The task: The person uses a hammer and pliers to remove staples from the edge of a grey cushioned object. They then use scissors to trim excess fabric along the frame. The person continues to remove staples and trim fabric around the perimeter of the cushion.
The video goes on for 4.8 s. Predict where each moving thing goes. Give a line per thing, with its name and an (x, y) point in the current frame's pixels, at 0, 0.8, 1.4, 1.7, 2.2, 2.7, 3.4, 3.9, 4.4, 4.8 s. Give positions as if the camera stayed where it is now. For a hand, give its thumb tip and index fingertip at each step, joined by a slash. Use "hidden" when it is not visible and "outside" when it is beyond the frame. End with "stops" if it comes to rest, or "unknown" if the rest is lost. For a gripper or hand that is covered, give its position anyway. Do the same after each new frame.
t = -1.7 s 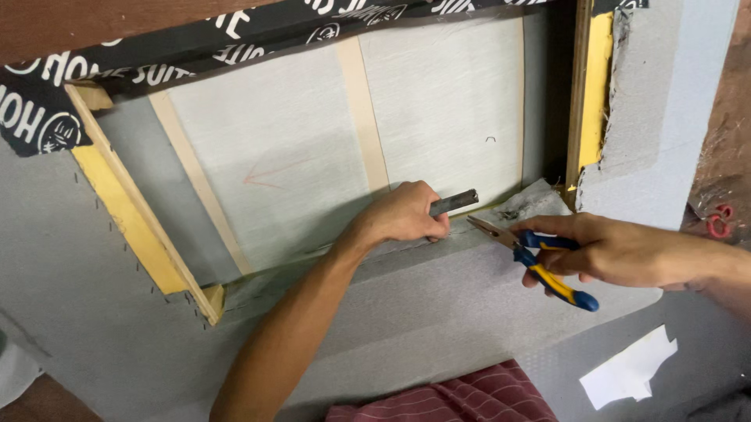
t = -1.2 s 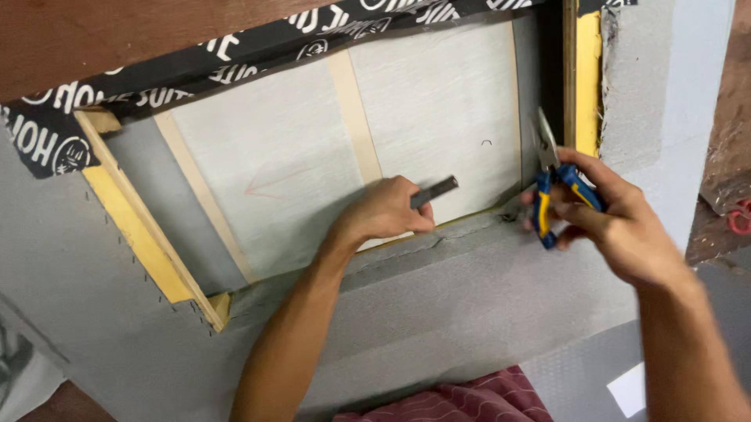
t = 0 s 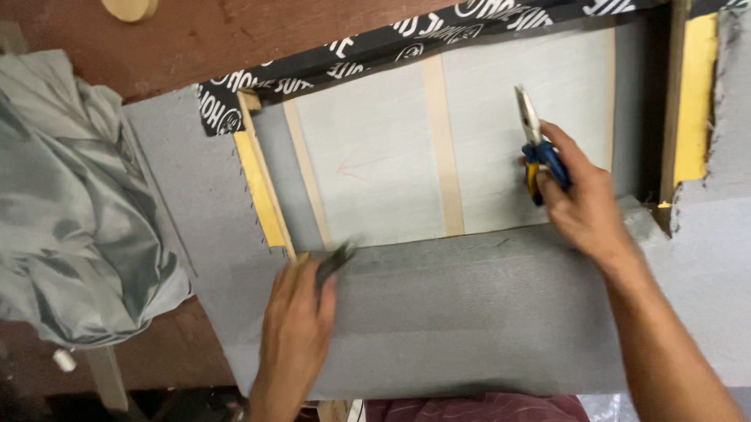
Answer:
blue and yellow needle-nose pliers: (537, 148) (525, 137) (507, 80) (515, 83) (524, 88) (508, 74) (604, 78) (574, 32) (534, 26) (510, 45)
dark-handled screwdriver-like staple remover: (319, 273) (393, 104) (392, 89) (400, 88) (404, 87) (401, 83) (384, 73) (326, 76) (302, 80) (290, 81)
left hand: (330, 288)/(320, 268) (431, 114)/(435, 89) (423, 103)/(424, 73) (431, 102)/(428, 68) (430, 134)/(429, 76) (426, 136)/(422, 82) (405, 72)/(388, 53) (331, 40)/(331, 61) (307, 47)/(304, 60) (289, 43)/(291, 69)
right hand: (539, 179)/(541, 128) (516, 167)/(531, 120) (514, 99)/(518, 75) (524, 101)/(529, 75) (534, 109)/(527, 79) (518, 82)/(511, 52) (560, 84)/(557, 65) (564, 40)/(562, 32) (553, 19)/(538, 40) (502, 96)/(502, 45)

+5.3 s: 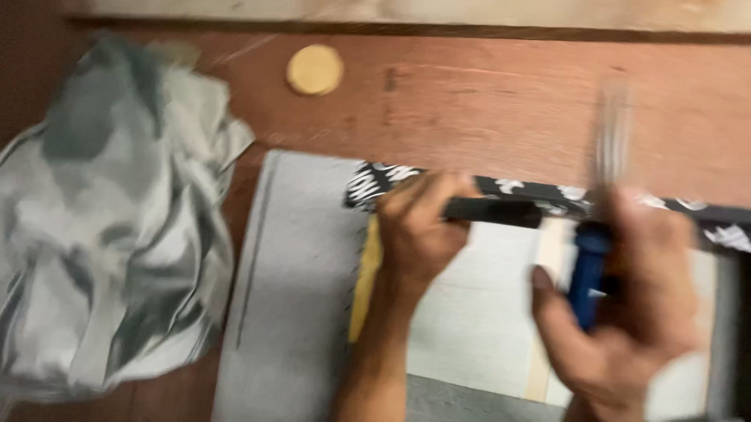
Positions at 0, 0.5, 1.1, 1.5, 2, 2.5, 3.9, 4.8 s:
blue and yellow needle-nose pliers: (598, 229) (554, 231) (548, 238) (664, 225) (716, 228) (649, 251) (627, 292) (595, 284)
dark-handled screwdriver-like staple remover: (446, 207) (447, 207) (448, 203) (465, 224) (457, 238) (462, 241) (445, 235) (451, 227)
left hand: (472, 175)/(458, 198) (469, 168)/(450, 204) (468, 165)/(451, 201) (475, 233)/(469, 233) (466, 245)/(464, 246) (473, 243)/(468, 243) (455, 239)/(453, 241) (462, 231)/(465, 228)
right hand: (540, 268)/(624, 204) (537, 277)/(582, 212) (521, 299)/(565, 238) (588, 277)/(677, 206) (635, 277)/(746, 207) (586, 284)/(681, 227) (580, 312)/(658, 277) (560, 304)/(621, 270)

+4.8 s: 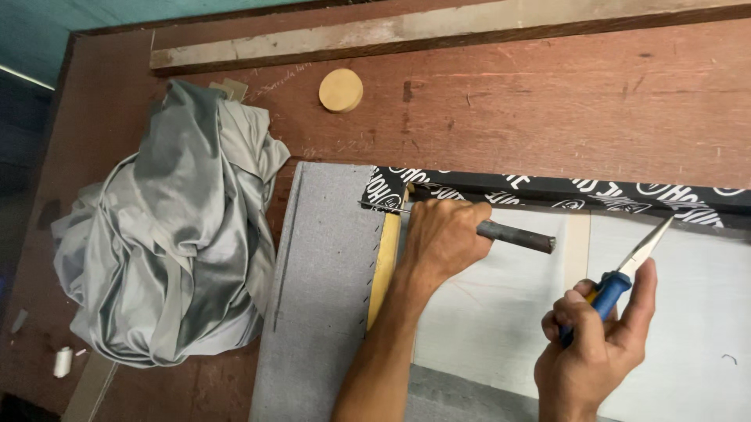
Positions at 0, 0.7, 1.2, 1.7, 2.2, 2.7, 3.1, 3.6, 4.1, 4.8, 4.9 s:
blue and yellow needle-nose pliers: (618, 279) (609, 292) (596, 272) (618, 273) (611, 274) (585, 277) (636, 355) (557, 314) (633, 335) (603, 326) (592, 320)
left hand: (474, 227)/(477, 224) (478, 233)/(481, 229) (476, 236)/(477, 234) (481, 230)/(478, 230) (492, 208)/(486, 226) (495, 207)/(477, 220) (489, 203)/(473, 220) (484, 207)/(471, 222) stops
right hand: (578, 300)/(651, 265) (569, 306)/(642, 283) (555, 298)/(619, 257) (577, 295)/(644, 257) (570, 301)/(636, 258) (537, 312)/(610, 266) (573, 338)/(688, 305) (507, 313)/(608, 271) (551, 344)/(672, 332) (533, 340)/(646, 321) (524, 338)/(620, 312)

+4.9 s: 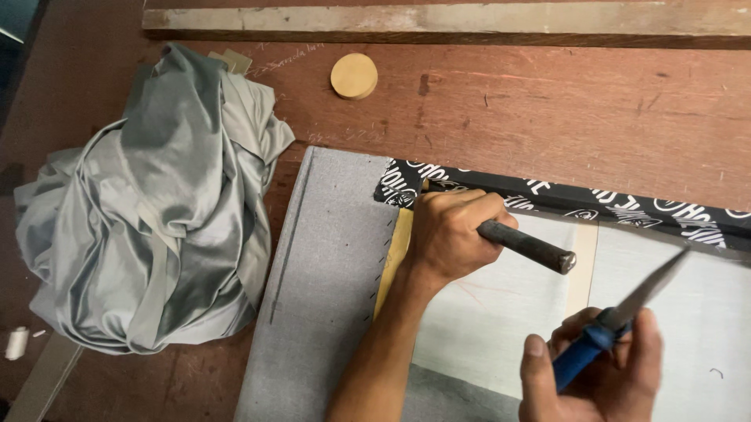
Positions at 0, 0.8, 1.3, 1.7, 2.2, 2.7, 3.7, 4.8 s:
blue and yellow needle-nose pliers: (604, 329) (653, 384) (670, 314) (688, 324) (641, 304) (636, 300) (582, 283) (466, 206)
dark-handled screwdriver-like staple remover: (479, 227) (478, 226) (468, 241) (493, 231) (492, 231) (487, 230) (363, 156) (290, 158)
left hand: (507, 210)/(490, 224) (505, 209)/(494, 222) (484, 249)/(482, 253) (512, 221)/(499, 233) (507, 219)/(496, 232) (503, 224)/(495, 231) (390, 145)/(397, 161) (254, 141)/(275, 159)
right hand: (532, 343)/(634, 323) (567, 331)/(673, 299) (598, 340)/(726, 316) (617, 345)/(749, 326) (579, 327)/(687, 291) (581, 324)/(668, 285) (555, 297)/(559, 260) (473, 229)/(491, 232)

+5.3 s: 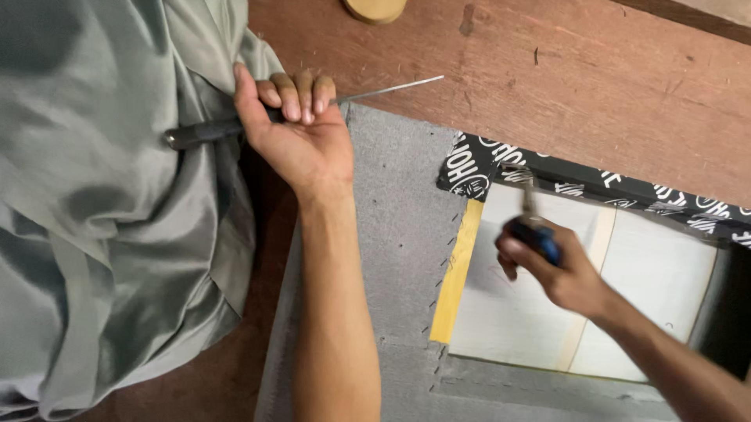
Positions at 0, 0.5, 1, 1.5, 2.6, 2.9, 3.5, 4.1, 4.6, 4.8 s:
blue and yellow needle-nose pliers: (530, 226) (541, 246) (501, 222) (501, 212) (558, 244) (586, 309) (627, 254) (616, 252) (608, 251) (623, 260)
dark-handled screwdriver-like staple remover: (296, 110) (298, 108) (292, 108) (294, 109) (332, 125) (613, 265) (573, 249) (563, 242) (565, 246) (570, 244)
left hand: (232, 73)/(271, 110) (233, 74)/(273, 108) (234, 72)/(276, 106) (232, 68)/(275, 106) (349, 82)/(364, 138) (662, 302)/(651, 245) (629, 257)/(584, 236) (603, 230)/(567, 229) (620, 253)/(572, 236) (609, 225)/(587, 228)
right hand: (505, 245)/(500, 253) (539, 275)/(517, 258) (497, 242)/(480, 242) (500, 232)/(511, 234) (549, 274)/(528, 239) (585, 289)/(581, 271) (632, 262)/(626, 226) (593, 270)/(612, 226) (588, 273)/(606, 227) (590, 279)/(616, 240)

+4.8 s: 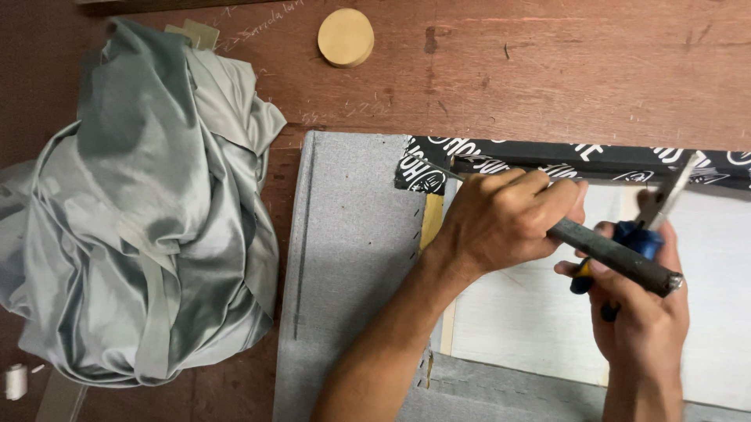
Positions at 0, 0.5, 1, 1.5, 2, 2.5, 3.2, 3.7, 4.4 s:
blue and yellow needle-nose pliers: (640, 238) (720, 364) (693, 291) outside outside (735, 275) (704, 307) (660, 350) hidden
dark-handled screwdriver-like staple remover: (543, 224) (543, 213) (541, 210) (516, 202) (548, 199) (554, 197) (541, 201) stops
left hand: (582, 197)/(559, 203) (554, 183)/(559, 197) (547, 189)/(543, 206) (528, 206)/(524, 215) (568, 182)/(562, 197) (583, 176)/(574, 191) (580, 177)/(560, 197) (580, 170)/(548, 196) (566, 175)/(552, 193)
right hand: (600, 264)/(631, 217) (627, 309)/(715, 267) (623, 305)/(703, 271) (672, 290)/outside (665, 282)/(742, 267) (638, 294)/(746, 262) (603, 306)/outside (588, 316)/(668, 297) (618, 319)/(712, 296)

